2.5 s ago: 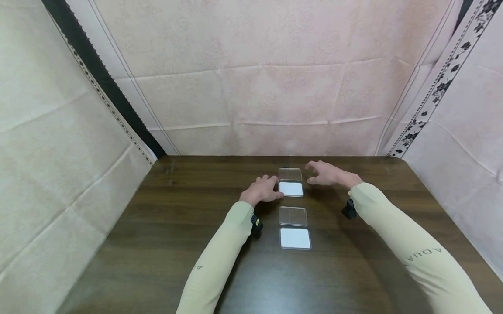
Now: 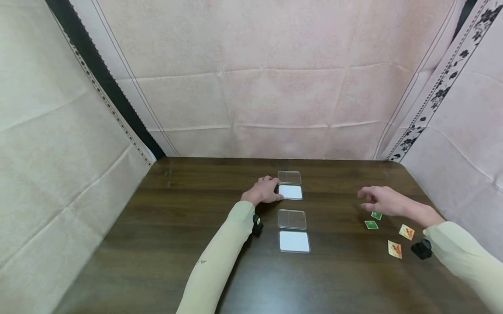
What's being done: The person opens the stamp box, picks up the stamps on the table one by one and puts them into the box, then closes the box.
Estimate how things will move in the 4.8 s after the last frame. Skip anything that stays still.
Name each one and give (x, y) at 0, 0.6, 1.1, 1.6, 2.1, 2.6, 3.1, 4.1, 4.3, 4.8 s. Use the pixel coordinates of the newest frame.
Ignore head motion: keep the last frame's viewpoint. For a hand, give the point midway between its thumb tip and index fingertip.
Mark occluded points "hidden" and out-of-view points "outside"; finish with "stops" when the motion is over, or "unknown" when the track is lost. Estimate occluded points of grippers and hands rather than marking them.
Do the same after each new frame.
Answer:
green stamp: (376, 215) (376, 215) (376, 215) (376, 215) (377, 214) (376, 214) (376, 213) (373, 207) (371, 206) (363, 201)
right hand: (358, 203) (368, 208) (370, 208) (374, 210) (376, 212) (375, 214) (375, 213) (374, 205) (373, 203) (364, 199)

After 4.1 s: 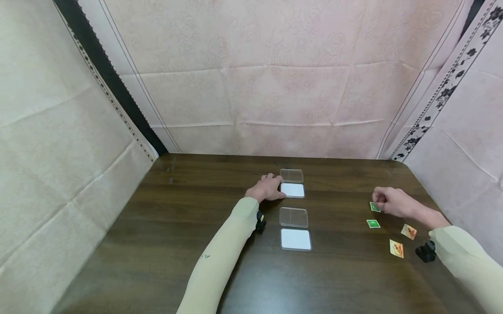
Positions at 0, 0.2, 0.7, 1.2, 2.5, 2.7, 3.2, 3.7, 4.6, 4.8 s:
green stamp: (375, 207) (374, 205) (366, 201) (354, 196) (329, 187) (325, 187) (315, 187) (308, 187) (299, 189) (299, 189)
right hand: (377, 204) (375, 203) (366, 198) (352, 193) (328, 184) (323, 184) (313, 184) (306, 184) (297, 186) (297, 186)

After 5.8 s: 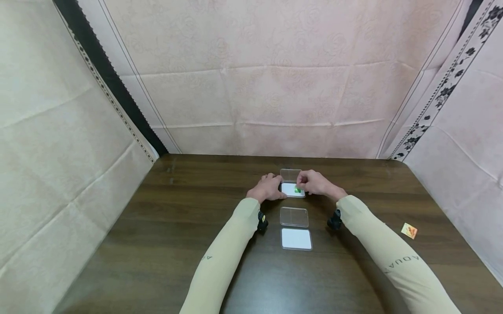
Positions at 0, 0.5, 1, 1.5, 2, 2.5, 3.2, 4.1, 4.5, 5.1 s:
right hand: (296, 186) (295, 186) (295, 187) (297, 186) (301, 187) (305, 189) (313, 192) (330, 198) (339, 202) (355, 208)

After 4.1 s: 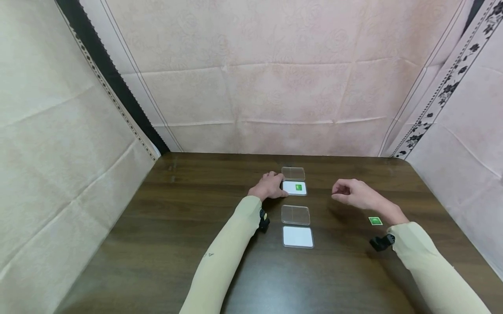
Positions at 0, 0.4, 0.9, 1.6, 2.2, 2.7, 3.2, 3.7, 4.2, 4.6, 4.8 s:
right hand: (332, 196) (341, 200) (356, 206) (371, 213) (376, 218) (376, 222) (377, 223) (378, 221) (379, 219) stops

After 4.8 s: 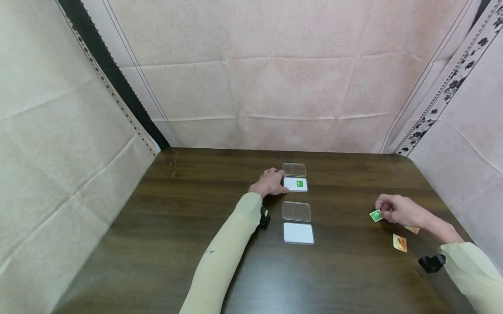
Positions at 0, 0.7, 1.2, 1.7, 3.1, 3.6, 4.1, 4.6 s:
green stamp: (376, 215) (373, 207) (370, 204) (362, 200) (343, 190) (334, 187) (324, 184) (314, 182)
right hand: (379, 213) (374, 205) (372, 203) (364, 199) (342, 189) (333, 185) (324, 183) (314, 180)

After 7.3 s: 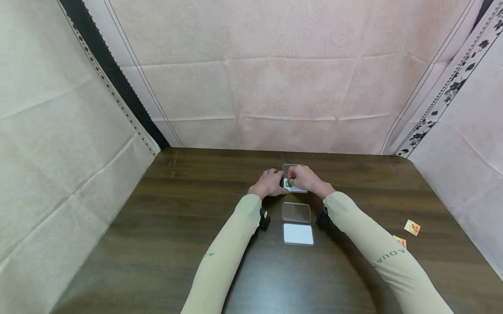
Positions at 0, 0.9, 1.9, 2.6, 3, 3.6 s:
right hand: (287, 181) (292, 180) (310, 189) (331, 198) (344, 204) (363, 211)

